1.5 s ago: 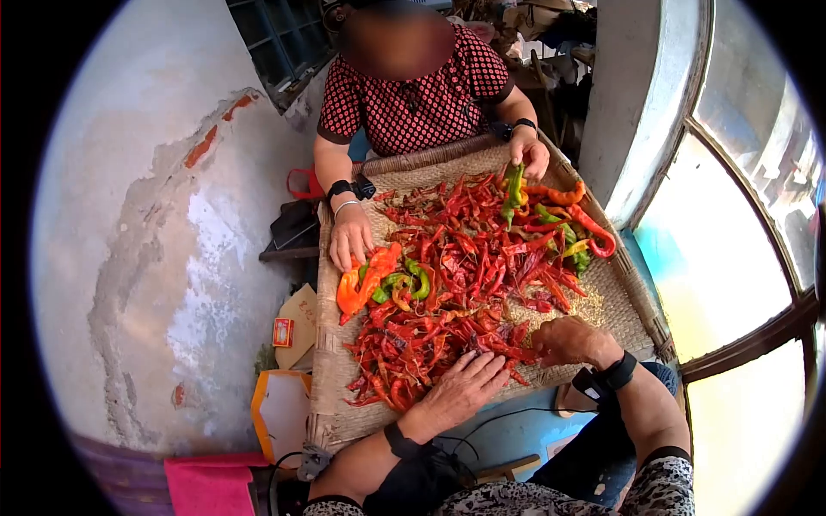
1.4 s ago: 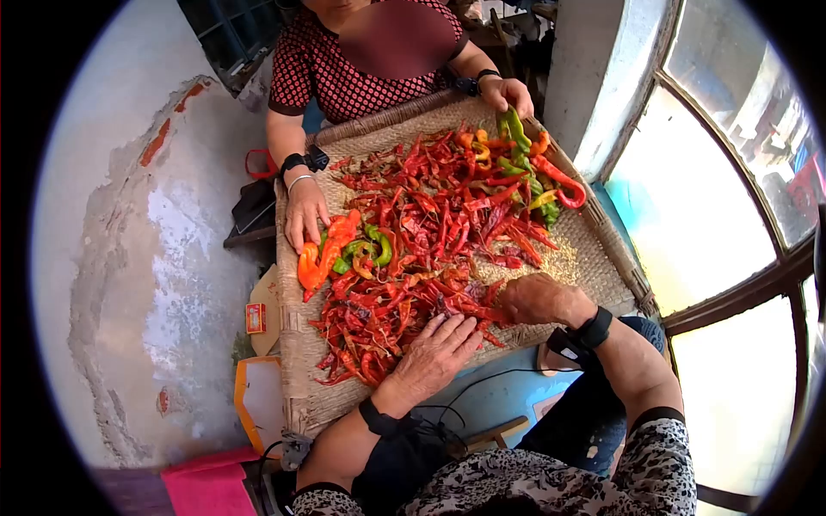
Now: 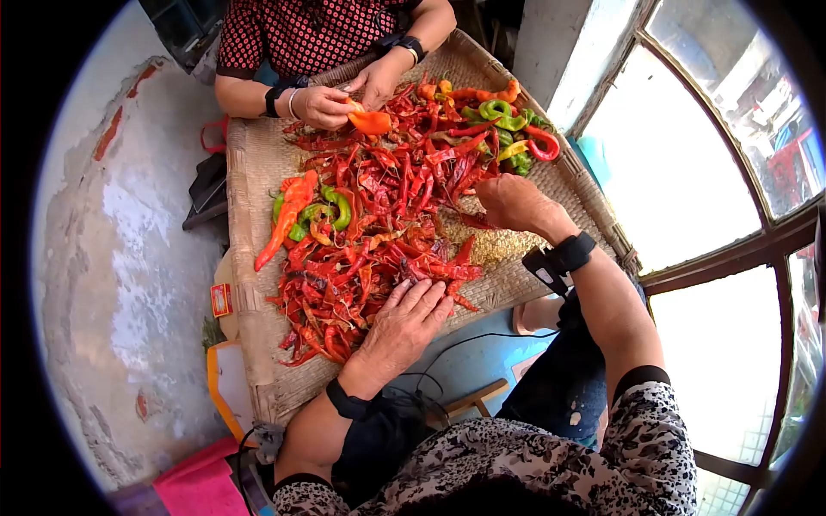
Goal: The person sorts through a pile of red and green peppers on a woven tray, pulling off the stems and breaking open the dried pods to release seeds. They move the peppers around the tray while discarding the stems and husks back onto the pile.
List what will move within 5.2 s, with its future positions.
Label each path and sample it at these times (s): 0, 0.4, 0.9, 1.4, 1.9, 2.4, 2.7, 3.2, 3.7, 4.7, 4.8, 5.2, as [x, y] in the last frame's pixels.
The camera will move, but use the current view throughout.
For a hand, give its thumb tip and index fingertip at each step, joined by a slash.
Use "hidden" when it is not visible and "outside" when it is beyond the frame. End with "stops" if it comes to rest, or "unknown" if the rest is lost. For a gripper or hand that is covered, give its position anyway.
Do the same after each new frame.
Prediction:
dark red dried pepper: [475, 222] [475, 222] [475, 222] [459, 213] [463, 257] hidden hidden hidden hidden hidden hidden hidden
right hand: [489, 202]/[493, 199] [493, 221]/[498, 215] [479, 188]/[480, 173] [481, 215]/[482, 210] [474, 252]/[462, 242] [453, 209]/[455, 199] [441, 238]/[433, 216] [419, 266]/[411, 257] [450, 170]/[437, 133] [471, 239]/[456, 231] [475, 237]/[458, 227] [482, 221]/[472, 213]

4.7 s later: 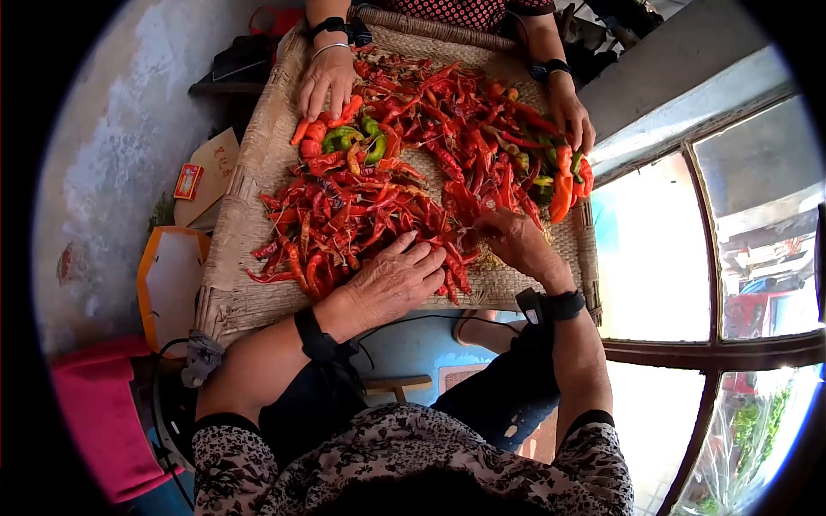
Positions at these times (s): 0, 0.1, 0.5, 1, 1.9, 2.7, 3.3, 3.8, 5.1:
right hand: [487, 234]/[478, 220] [492, 234]/[481, 217] [506, 223]/[500, 212] [484, 208]/[485, 197] [505, 216]/[508, 221] [514, 202]/[519, 211] [554, 164]/[550, 159] [513, 207]/[520, 208] [493, 224]/[487, 207]

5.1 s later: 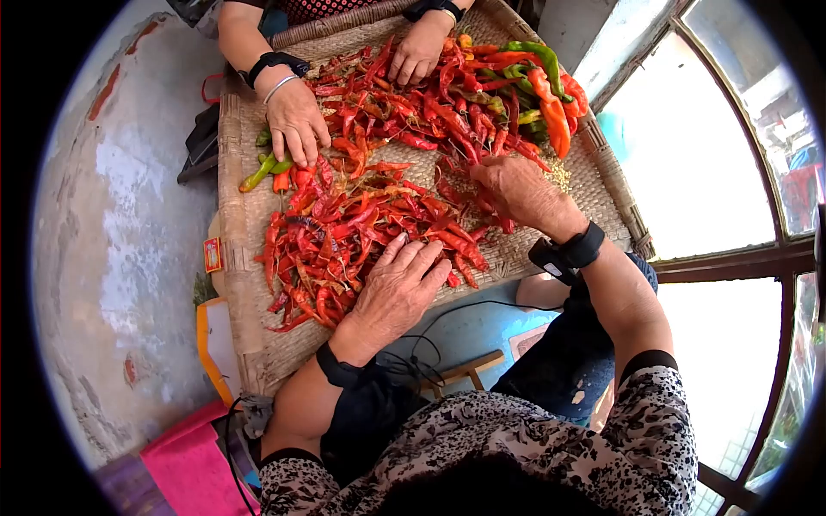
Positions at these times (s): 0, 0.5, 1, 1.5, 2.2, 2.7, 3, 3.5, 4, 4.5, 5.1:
long red pepper: [501, 215] [501, 215] [501, 215] [501, 215] [501, 215] [501, 215] [501, 215] [522, 214] hidden hidden hidden
curved red pepper: [483, 165] [531, 96] hidden hidden hidden hidden hidden hidden hidden hidden hidden
right hand: [491, 188]/[476, 173] [530, 84]/[499, 89] [477, 183]/[482, 172] [460, 187]/[480, 176] [491, 120]/[494, 110] [472, 181]/[479, 176] [484, 175]/[487, 169] [509, 193]/[532, 188] [528, 104]/[525, 87] [481, 173]/[487, 164] [512, 168]/[522, 161]

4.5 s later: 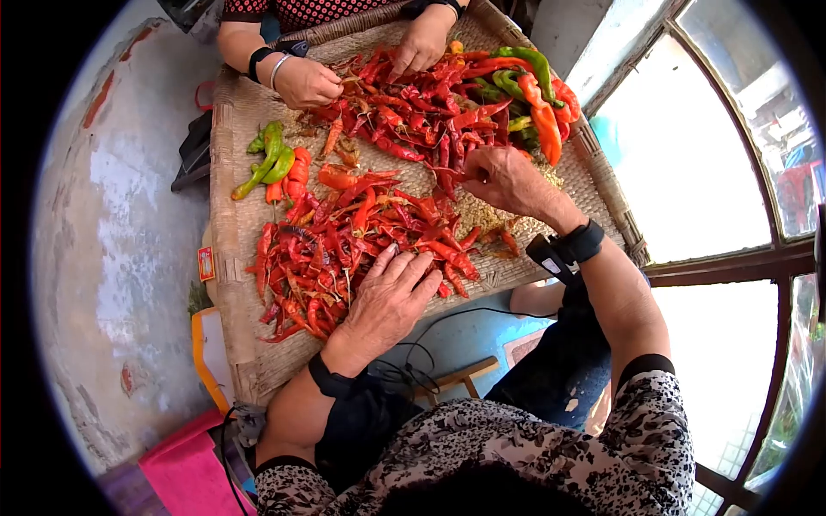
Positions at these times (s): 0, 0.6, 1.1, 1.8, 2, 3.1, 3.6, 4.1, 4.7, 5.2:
left hand: [423, 291]/[435, 269] [422, 290]/[437, 269] [423, 289]/[437, 269] [423, 289]/[438, 269] [422, 288]/[437, 269] [422, 295]/[434, 274] [450, 305]/[462, 286] [458, 290]/[457, 261] [395, 275]/[397, 267] [400, 279]/[401, 273]
right hand: [470, 183]/[476, 174] [503, 177]/[512, 169] [492, 151]/[493, 131] [495, 192]/[505, 190] [494, 171]/[507, 159] [435, 219]/[456, 203] [425, 224]/[431, 206] [429, 213]/[438, 204] [441, 189]/[443, 154] [419, 211]/[426, 196]

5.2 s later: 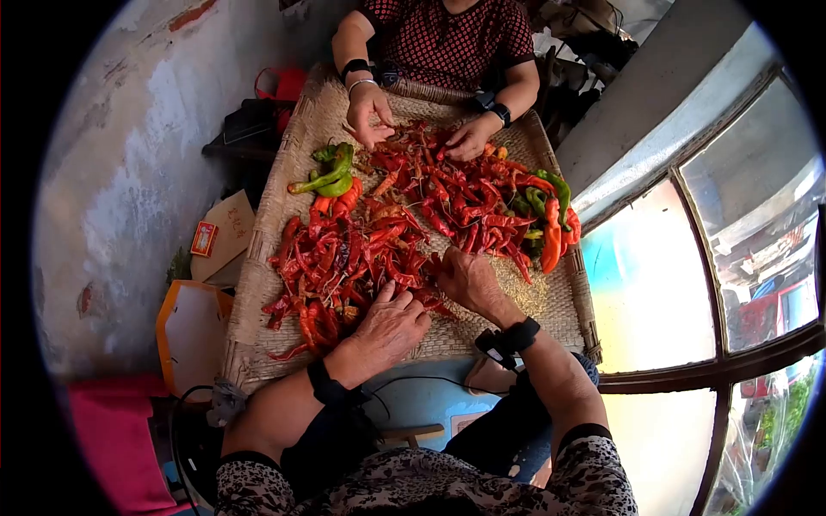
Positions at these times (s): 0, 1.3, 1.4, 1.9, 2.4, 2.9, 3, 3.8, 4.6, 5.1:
orange-red dried pepper: hidden hidden hidden hidden hidden [432, 287] [438, 267] [426, 242] [426, 242] hidden
left hand: [412, 322]/[414, 318] [433, 325]/[443, 297] [430, 323]/[443, 297] [427, 331]/[436, 312] [423, 332]/[430, 321] [425, 330]/[427, 322] stops
right hand: [440, 274]/[449, 264] [449, 293]/[443, 299] [445, 294]/[439, 298] [495, 225]/[491, 219] [395, 238]/[392, 217] [448, 292]/[447, 282] [457, 276]/[457, 266] [497, 216]/[487, 221] [446, 259]/[448, 248] [453, 282]/[451, 267]

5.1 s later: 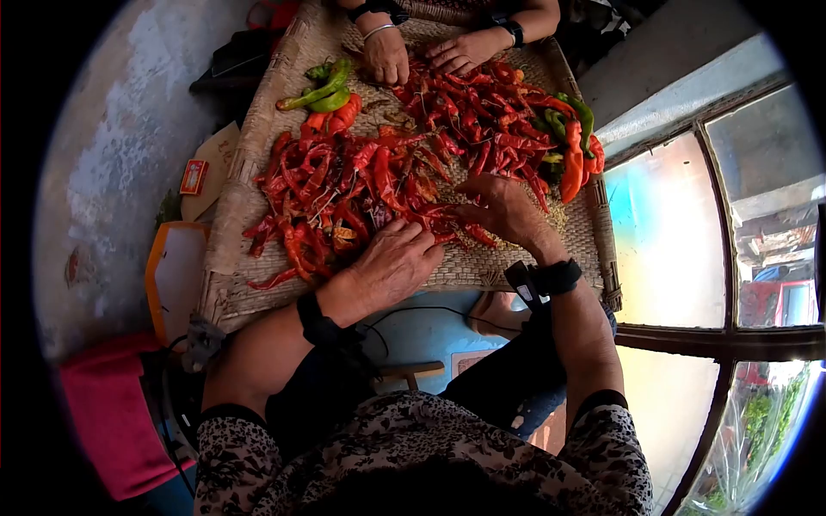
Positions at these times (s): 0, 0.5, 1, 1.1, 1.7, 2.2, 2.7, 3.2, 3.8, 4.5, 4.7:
wrinkled red dried pepper: hidden hidden hidden hidden hidden hidden hidden [449, 191] [458, 188] [459, 202] [454, 210]
right hand: [461, 204]/[459, 187] [500, 158]/[496, 158] [473, 210]/[469, 197] [487, 202]/[482, 192] [482, 206]/[495, 206] [440, 177]/[439, 144] [403, 167]/[400, 148] [469, 194]/[468, 184] [484, 184]/[491, 139] [497, 174]/[494, 156] [482, 190]/[475, 174]

